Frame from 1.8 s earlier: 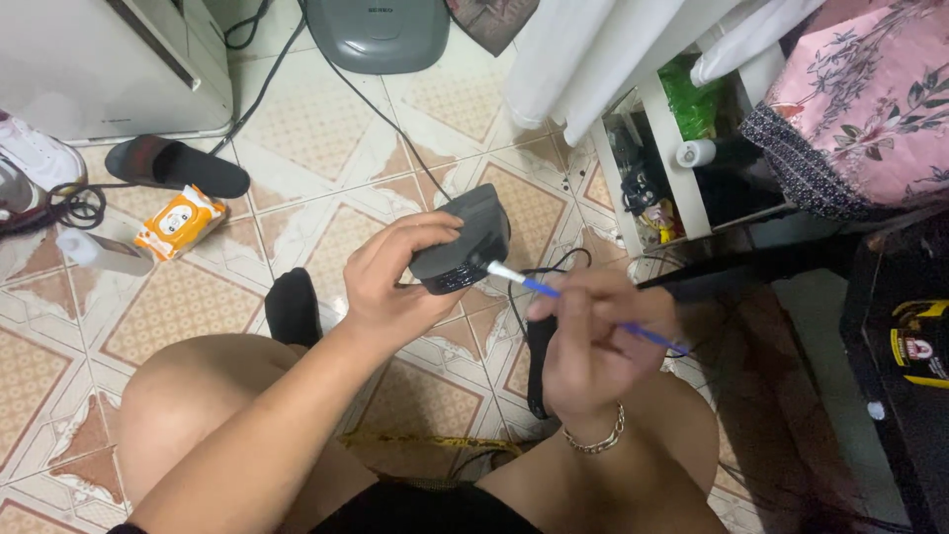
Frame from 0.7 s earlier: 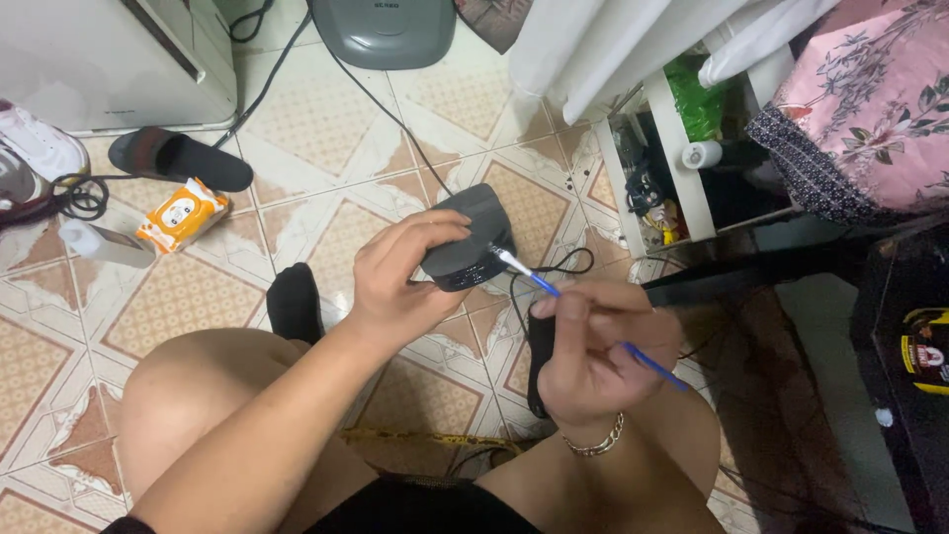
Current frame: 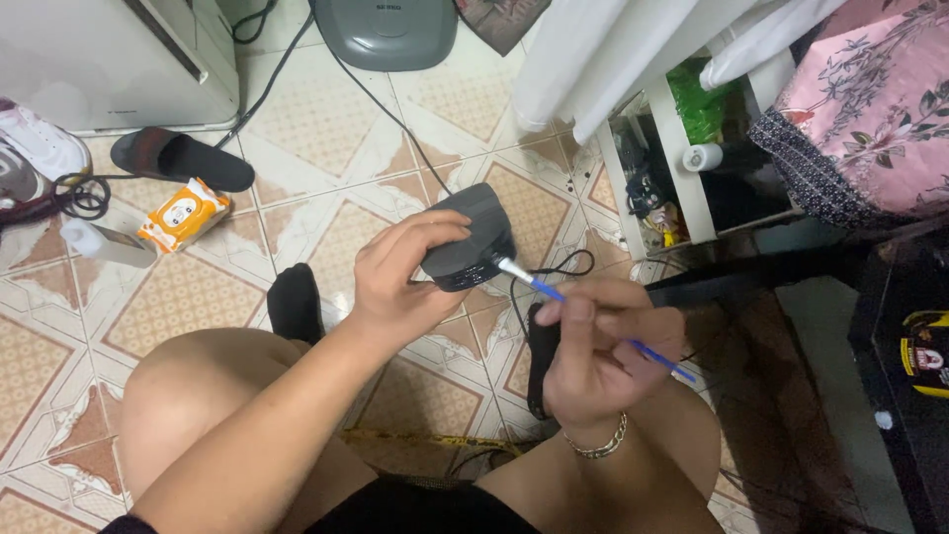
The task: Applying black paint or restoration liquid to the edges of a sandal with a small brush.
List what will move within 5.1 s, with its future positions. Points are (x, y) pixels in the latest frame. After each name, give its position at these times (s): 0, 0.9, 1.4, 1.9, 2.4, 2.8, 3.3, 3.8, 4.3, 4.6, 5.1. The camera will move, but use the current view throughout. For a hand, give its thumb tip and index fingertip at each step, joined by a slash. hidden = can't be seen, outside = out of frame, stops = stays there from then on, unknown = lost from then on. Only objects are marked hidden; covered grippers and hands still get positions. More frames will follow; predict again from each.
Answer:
black slide sandal with green and red strap: (473, 239) (478, 244) (479, 244) (481, 245) (481, 247) (481, 248) (481, 250) (481, 249) (481, 250) (483, 252) (441, 227)
small blue paintbrush: (593, 317) (605, 283) (605, 294) (605, 276) (606, 289) (607, 293) (610, 279) (614, 280) (608, 295) (612, 298) outside
left hand: (477, 264)/(459, 234) (481, 267)/(455, 240) (480, 267)/(455, 240) (479, 272)/(455, 245) (479, 272)/(455, 246) (482, 273)/(456, 247) (481, 276)/(456, 248) (479, 275)/(455, 248) (478, 275)/(457, 248) (479, 275)/(458, 247) (437, 228)/(406, 192)
right hand: (578, 298)/(610, 313) (598, 270)/(617, 284) (602, 281)/(631, 281) (598, 259)/(622, 269) (600, 270)/(625, 284) (603, 276)/(630, 287) (600, 263)/(630, 274) (604, 261)/(625, 274) (601, 280)/(630, 287) (599, 278)/(634, 289) outside

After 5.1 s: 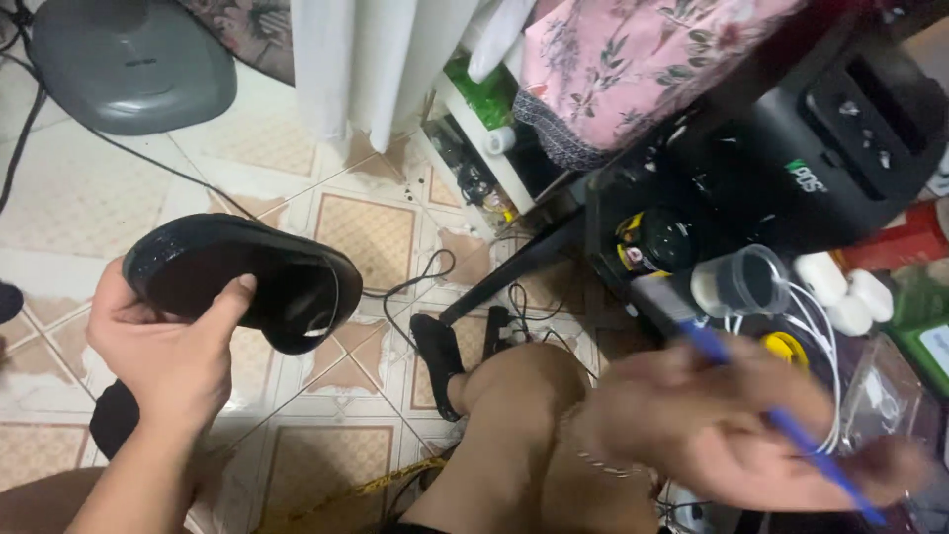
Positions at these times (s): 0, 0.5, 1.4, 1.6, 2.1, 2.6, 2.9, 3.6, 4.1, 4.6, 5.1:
black slide sandal with green and red strap: (249, 277) (274, 301) (314, 362) (312, 362) (310, 364) (314, 365) (313, 364) (306, 363) stops
small blue paintbrush: (764, 403) (797, 293) (448, 251) (439, 257) (443, 270) (434, 264) (433, 264) (436, 277) (450, 281) (442, 262) (440, 257)
left hand: (243, 280)/(193, 257) (236, 271)/(196, 238) (283, 309)/(291, 254) (282, 311)/(289, 255) (281, 312)/(285, 250) (291, 316)/(290, 250) (294, 317)/(290, 252) (281, 318)/(286, 252) stops
right hand: (780, 369)/(734, 362) (751, 248)/(834, 242) (435, 239)/(465, 241) (421, 246)/(453, 245) (423, 260)/(451, 257) (418, 253)/(444, 254) (417, 255)/(446, 254) (416, 262)/(447, 260) (426, 261)/(452, 265) (425, 247)/(449, 246) (436, 244)/(460, 243)

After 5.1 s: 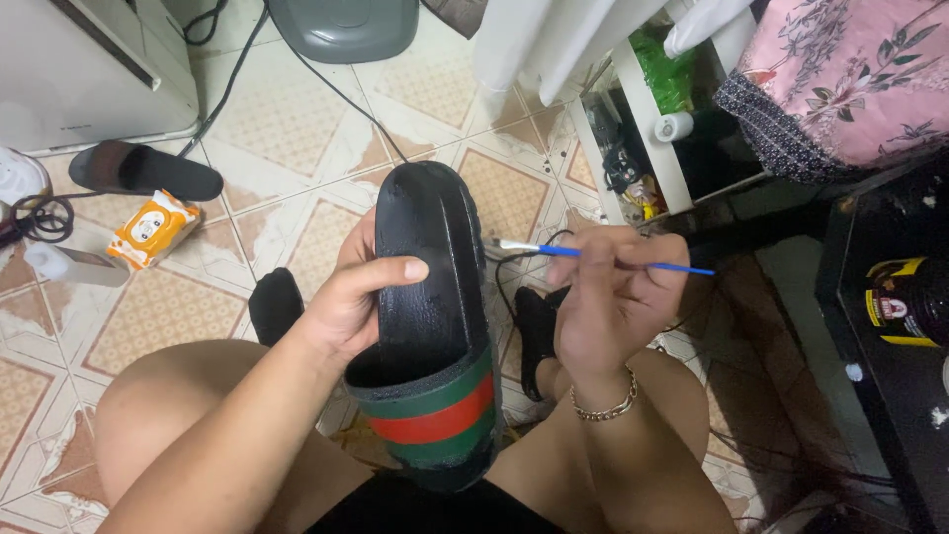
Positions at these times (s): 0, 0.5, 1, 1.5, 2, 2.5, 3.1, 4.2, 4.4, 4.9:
black slide sandal with green and red strap: (429, 323) (427, 322) (422, 315) (418, 312) (414, 310) (409, 306) (407, 304) (414, 291) stops
small blue paintbrush: (599, 257) (605, 275) (592, 270) (592, 271) (586, 273) (580, 262) (570, 261) (594, 296) (590, 290) (586, 281)
left hand: (420, 272)/(437, 205) (417, 269)/(436, 204) (413, 261)/(430, 199) (409, 258)/(424, 194) (407, 257)/(423, 193) (403, 254)/(418, 191) (397, 252)/(415, 186) (406, 249)/(396, 177) stops
right hand: (598, 242)/(626, 248) (588, 245)/(618, 256) (584, 253)/(616, 261) (588, 253)/(614, 256) (579, 257)/(605, 258) (584, 246)/(607, 247) (578, 241)/(598, 243) (567, 273)/(603, 283) (560, 271)/(596, 278) (560, 261)/(596, 271)

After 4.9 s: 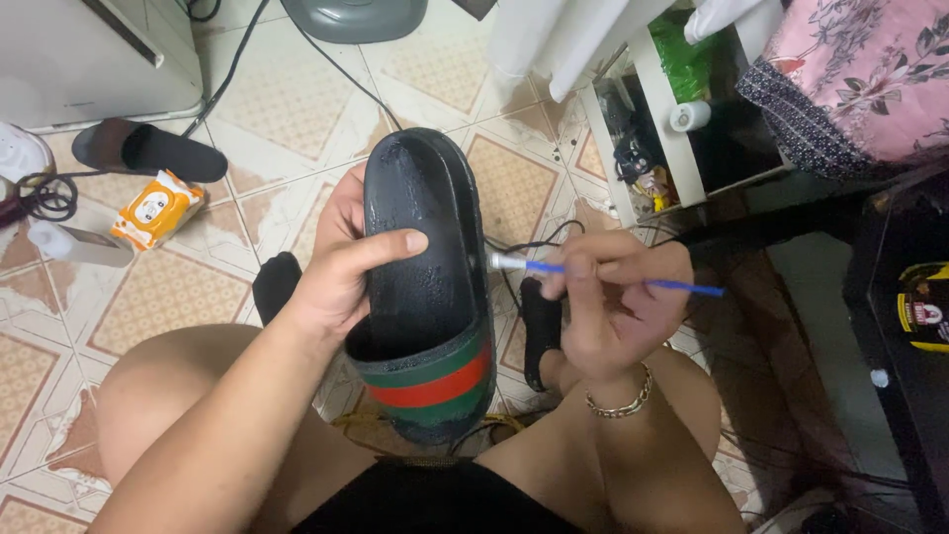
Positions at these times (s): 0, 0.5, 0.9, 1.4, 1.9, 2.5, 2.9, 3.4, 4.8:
black slide sandal with green and red strap: (426, 286) (407, 289) (409, 285) (407, 285) (405, 282) (402, 277) (400, 267) (399, 232) (450, 204)
small blue paintbrush: (602, 276) (609, 265) (588, 265) (593, 268) (593, 272) (589, 275) (606, 263) (522, 262) (537, 253)
left hand: (421, 242)/(414, 166) (396, 228)/(418, 186) (390, 224)/(410, 175) (386, 224)/(402, 174) (389, 225)/(402, 168) (382, 223)/(395, 161) (374, 211)/(393, 162) (361, 167)/(347, 159) (399, 240)/(390, 145)
right hand: (576, 254)/(613, 265) (604, 253)/(631, 251) (592, 252)/(615, 252) (590, 256)/(610, 260) (585, 255)/(605, 254) (583, 259)/(605, 260) (600, 253)/(614, 256) (517, 245)/(490, 210) (552, 222)/(526, 196)

